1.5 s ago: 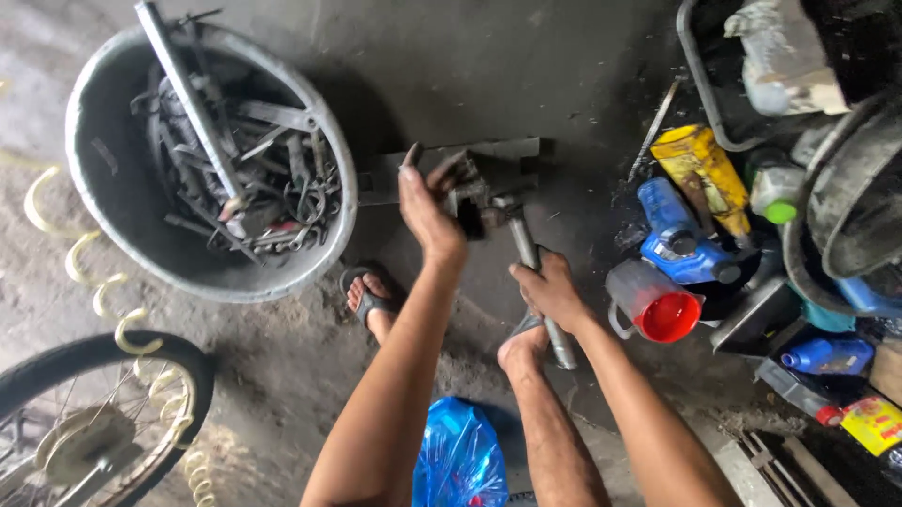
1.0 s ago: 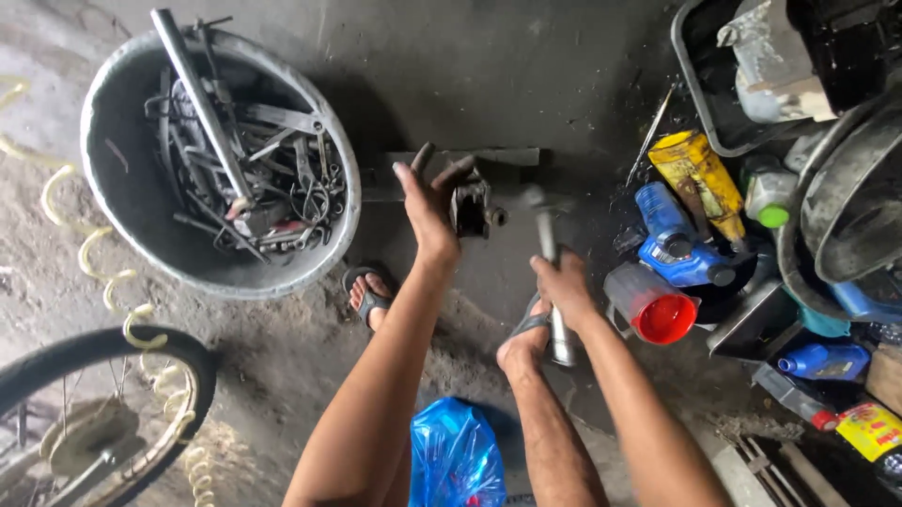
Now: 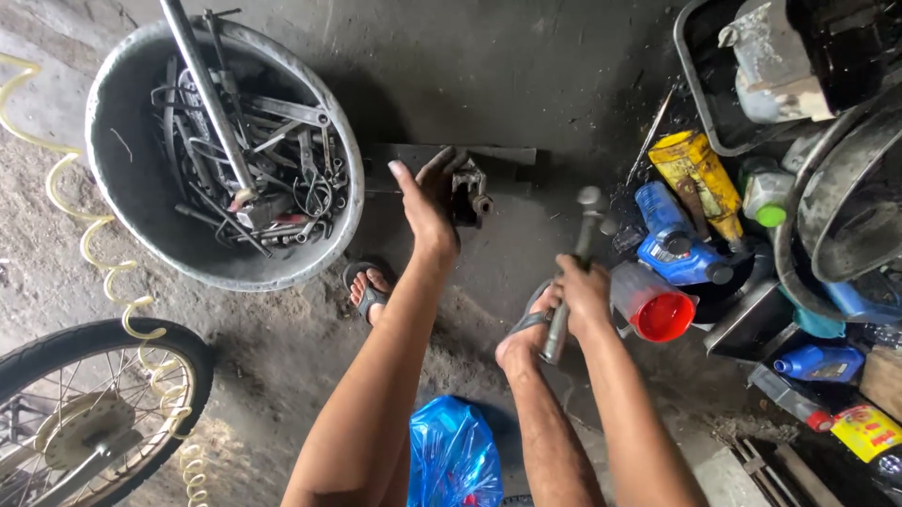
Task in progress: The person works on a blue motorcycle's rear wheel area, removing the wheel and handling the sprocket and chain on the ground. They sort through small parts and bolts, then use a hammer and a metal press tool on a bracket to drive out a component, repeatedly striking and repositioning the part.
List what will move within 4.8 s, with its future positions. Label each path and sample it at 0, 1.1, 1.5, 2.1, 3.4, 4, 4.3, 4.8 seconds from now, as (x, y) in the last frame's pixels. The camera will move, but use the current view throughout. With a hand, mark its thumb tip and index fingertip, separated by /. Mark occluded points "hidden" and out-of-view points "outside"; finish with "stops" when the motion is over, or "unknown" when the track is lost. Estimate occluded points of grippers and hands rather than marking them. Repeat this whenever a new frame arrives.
steel T-shaped hammer: (579, 262) (519, 338) (517, 348) (504, 373) (498, 355) (479, 264) (464, 252) (478, 267)
small metal bushing: (481, 204) (411, 201) (425, 216) (436, 204) (437, 195) stops
left hand: (394, 166)/(450, 150) (381, 193)/(405, 183) (419, 221)/(420, 205) (437, 208)/(438, 193) (434, 196)/(427, 182) stops
right hand: (555, 257)/(561, 267) (502, 330)/(511, 342) (497, 340)/(506, 354) (485, 365)/(494, 370) (477, 354)/(484, 356) (456, 278)/(482, 278) (443, 259)/(465, 265) (450, 267)/(474, 262)

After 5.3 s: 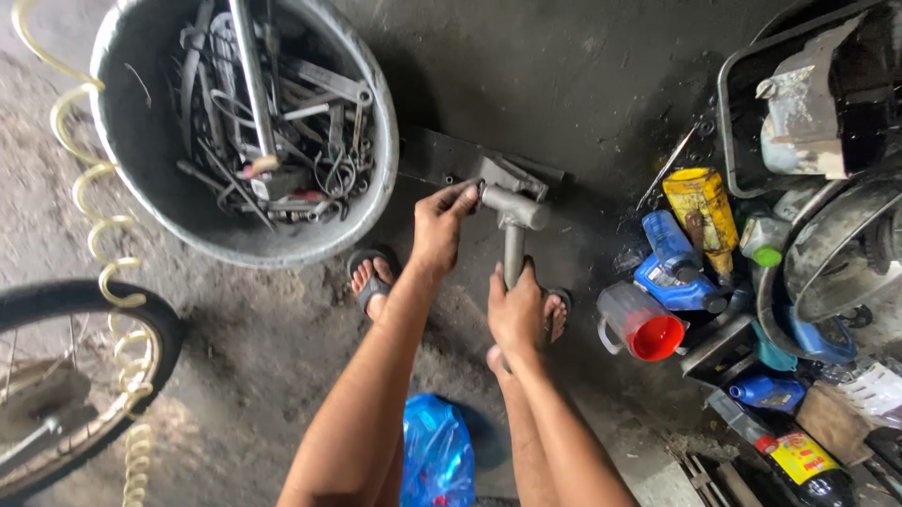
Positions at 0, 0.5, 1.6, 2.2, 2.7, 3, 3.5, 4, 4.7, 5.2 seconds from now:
steel T-shaped hammer: (513, 263) (511, 263) (516, 378) (608, 319) (610, 302) (587, 299) (561, 293) (550, 293) (577, 304) (577, 300)
long steel punch rod: (237, 187) (237, 187) (237, 187) (237, 187) (237, 187) (237, 187) (237, 184) (260, 210) (509, 248) (593, 291)
left hand: (477, 191)/(480, 183) (474, 195)/(477, 188) (366, 320)/(371, 313) (554, 204)/(492, 213) (399, 225)/(389, 222) (323, 207)/(307, 206) (270, 210)/(251, 214) (294, 233)/(297, 232) (492, 339)/(495, 290) (582, 311)/(582, 284)
right hand: (500, 264)/(515, 265) (493, 263)/(508, 272) (486, 374)/(493, 388) (577, 317)/(581, 335) (587, 296)/(593, 310) (568, 288)/(574, 310) (551, 276)/(552, 298) (539, 280)/(541, 303) (570, 286)/(569, 306) (571, 287)/(555, 288)

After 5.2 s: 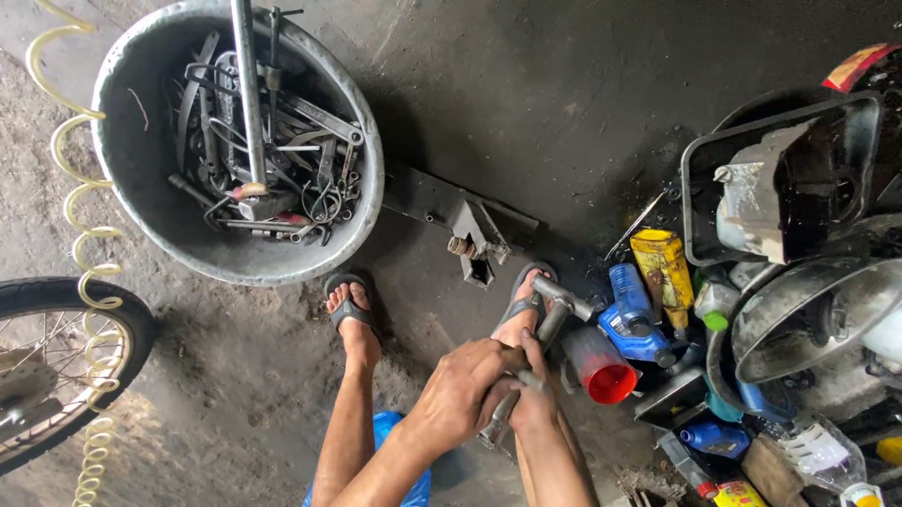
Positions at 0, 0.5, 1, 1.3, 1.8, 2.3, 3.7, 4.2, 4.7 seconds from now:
steel T-shaped hammer: (533, 349) (541, 367) (561, 371) (601, 407) (628, 453) (608, 440) hidden hidden (670, 447)
long steel punch rod: (519, 373) (490, 364) (498, 351) (497, 327) (491, 312) (495, 308) (479, 308) stops
left hand: (516, 382)/(517, 358) (491, 357)/(491, 329) (547, 420)/(561, 404) (572, 369)/(542, 361) (543, 385)/(548, 341) (550, 347)/(538, 344) (544, 349)/(540, 341) (553, 345)/(545, 338) (544, 328)/(535, 332)
right hand: (528, 337)/(514, 336) (509, 381)/(510, 370) (550, 395)/(547, 381) (554, 404)/(560, 403) (565, 450)/(576, 457) (576, 481)/(595, 475) unknown

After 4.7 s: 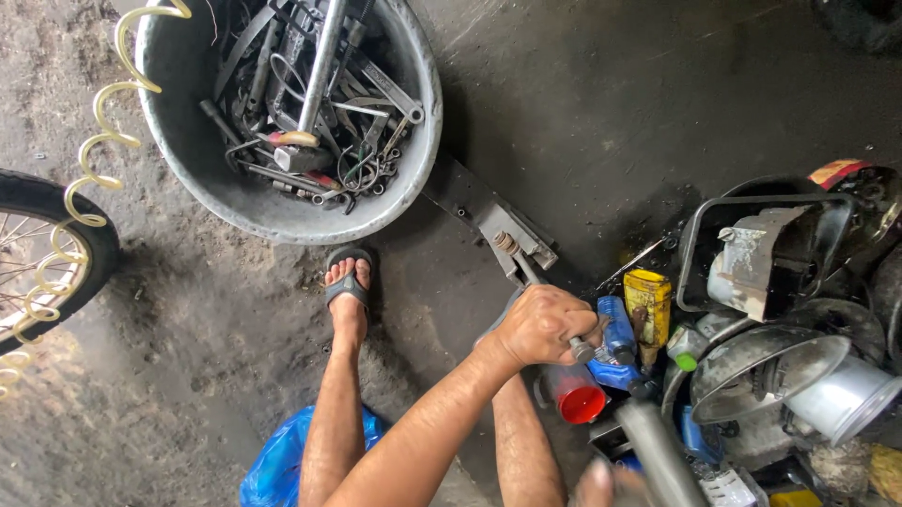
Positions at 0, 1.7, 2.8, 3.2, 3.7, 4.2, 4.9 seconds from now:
steel T-shaped hammer: (651, 465) (615, 420) (626, 386) (631, 372) (550, 215) (536, 223) (524, 278)
dark metal bracket with notched plate: (499, 225) (499, 225) (499, 225) (499, 225) (499, 225) (491, 223) (518, 217)
small metal bushing: (505, 242) (505, 242) (505, 242) (505, 242) (505, 242) (505, 242) (526, 241)
long steel punch rod: (548, 301) (542, 296) (553, 295) (527, 349) (546, 350) (496, 305) (480, 258)
left hand: (590, 335)/(583, 337) (586, 340)/(586, 326) (599, 330)/(589, 324) (575, 372)/(546, 379) (569, 389)/(558, 375) (500, 287)/(510, 311) (518, 241)/(488, 263)
right hand: (587, 486)/(602, 483) (583, 432)/(598, 427) unknown

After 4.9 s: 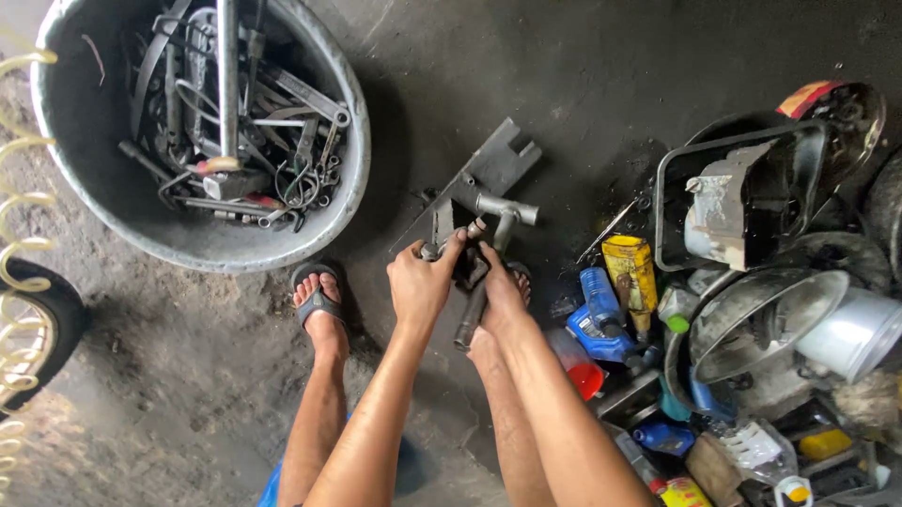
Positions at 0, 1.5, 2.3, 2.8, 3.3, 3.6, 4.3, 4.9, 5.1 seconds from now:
steel T-shaped hammer: (488, 265) (571, 253) (632, 248) (586, 268) (541, 291) (663, 217) (559, 344) (506, 377) (490, 399)
dark metal bracket with notched plate: (465, 204) (480, 207) (471, 215) (463, 220) (457, 221) (452, 229) (442, 245) stops
small metal bushing: (475, 228) (493, 240) (485, 252) (477, 259) (467, 262) (466, 269) (459, 275) stops
long steel punch rod: (427, 255) (432, 279) (422, 294) (415, 299) (402, 296) (403, 304) (386, 321) (413, 404) (441, 404)
left hand: (461, 230)/(439, 258) (438, 254)/(449, 249) (422, 268)/(434, 268) (412, 273)/(420, 277) (408, 283)/(417, 287) (404, 286)/(415, 287) (384, 308)/(394, 305) (413, 373)/(420, 391) (453, 375)/(463, 392)
right hand: (481, 246)/(466, 243) (567, 267)/(577, 273) (619, 241)/(622, 238) (591, 251)/(600, 231) (543, 295)/(561, 300) (610, 244)/(620, 254) (540, 332)/(552, 344) (492, 369)/(496, 381) (478, 394)/(474, 396)

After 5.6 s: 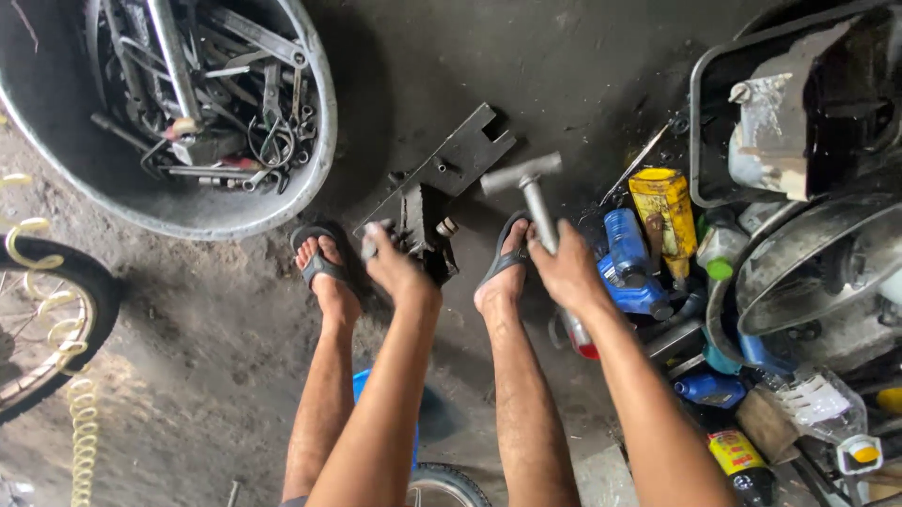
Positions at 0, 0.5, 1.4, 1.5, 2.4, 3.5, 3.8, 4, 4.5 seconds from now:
steel T-shaped hammer: (547, 237) (631, 187) (559, 304) (549, 323) (452, 338) (442, 330) (449, 324) stops
dark metal bracket with notched plate: (434, 190) (432, 191) (425, 207) (425, 205) (444, 187) stops
long steel punch rod: (372, 248) (379, 253) (375, 257) (370, 255) (431, 206) (428, 209) (430, 205) (436, 202) (430, 197)
left hand: (369, 228)/(391, 231) (378, 225)/(396, 232) (375, 228)/(382, 241) (370, 223)/(377, 233) (441, 235)/(417, 211) (443, 241)/(430, 224) (445, 240)/(437, 221) (450, 245)/(434, 220) (439, 243)/(414, 216)
right hand: (529, 239)/(554, 227) (588, 201)/(597, 207) (537, 293)/(534, 298) (532, 309)/(524, 313) (440, 327)/(446, 335) (430, 318)/(435, 327) (432, 317)/(438, 326) stops

